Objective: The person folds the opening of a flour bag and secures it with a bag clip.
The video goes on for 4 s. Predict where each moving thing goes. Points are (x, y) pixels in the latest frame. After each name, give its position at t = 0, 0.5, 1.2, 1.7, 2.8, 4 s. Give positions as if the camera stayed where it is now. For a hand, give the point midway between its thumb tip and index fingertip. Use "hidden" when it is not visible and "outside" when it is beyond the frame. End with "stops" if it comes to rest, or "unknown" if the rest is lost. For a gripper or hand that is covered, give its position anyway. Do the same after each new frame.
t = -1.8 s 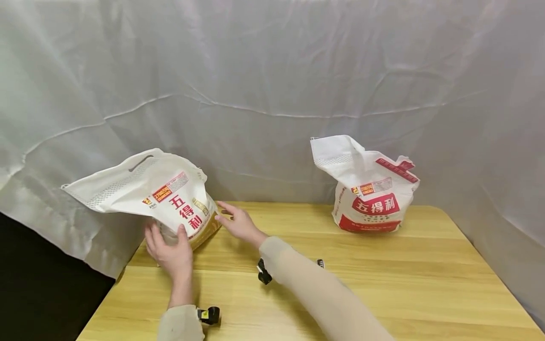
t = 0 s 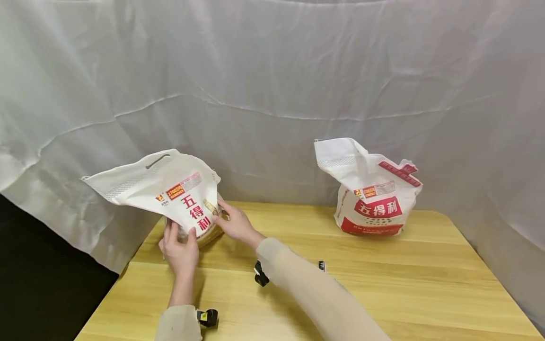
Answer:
white and gold flour bag: (178, 196) (198, 195) (236, 195) (259, 193) (272, 193) (274, 195)
left hand: (187, 222) (202, 222) (230, 217) (250, 213) (259, 210) (260, 170)
right hand: (217, 206) (233, 209) (263, 214) (282, 216) (294, 217) (316, 188)

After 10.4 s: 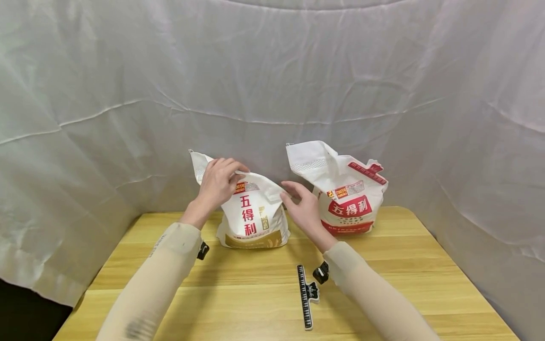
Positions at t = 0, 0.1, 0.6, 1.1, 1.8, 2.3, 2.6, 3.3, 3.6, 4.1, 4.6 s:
right hand: (283, 188) (285, 189) (291, 199) (302, 215) (314, 239) (314, 261) (313, 274) (316, 290) (314, 291) (315, 290) (316, 286)

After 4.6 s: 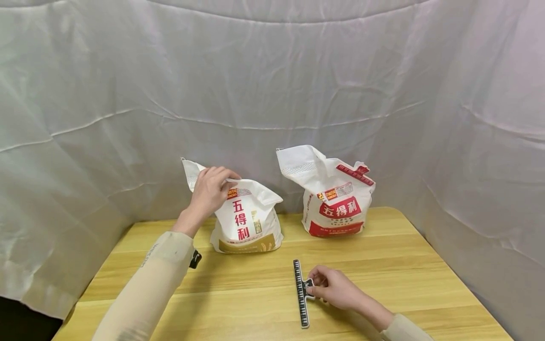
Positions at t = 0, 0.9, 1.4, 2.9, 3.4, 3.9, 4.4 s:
black piano-key bag clip: (302, 292) (301, 275) (299, 259) (287, 228) (282, 220) (279, 210) (276, 199)
right hand: (309, 286) (308, 269) (307, 254) (295, 224) (289, 215) (286, 206) (283, 196)

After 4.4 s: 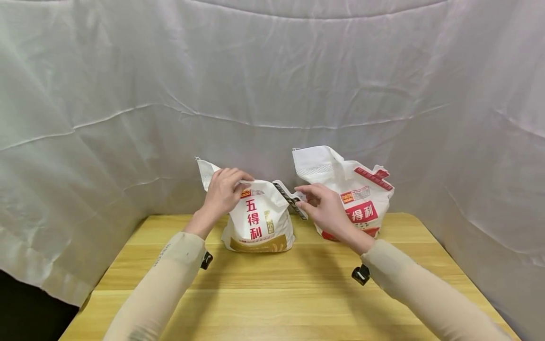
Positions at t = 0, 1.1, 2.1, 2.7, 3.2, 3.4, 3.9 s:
black piano-key bag clip: (290, 200) (284, 185) (275, 186) (272, 187) (270, 189) (270, 188) hidden
right hand: (297, 197) (290, 183) (279, 182) (276, 185) stops

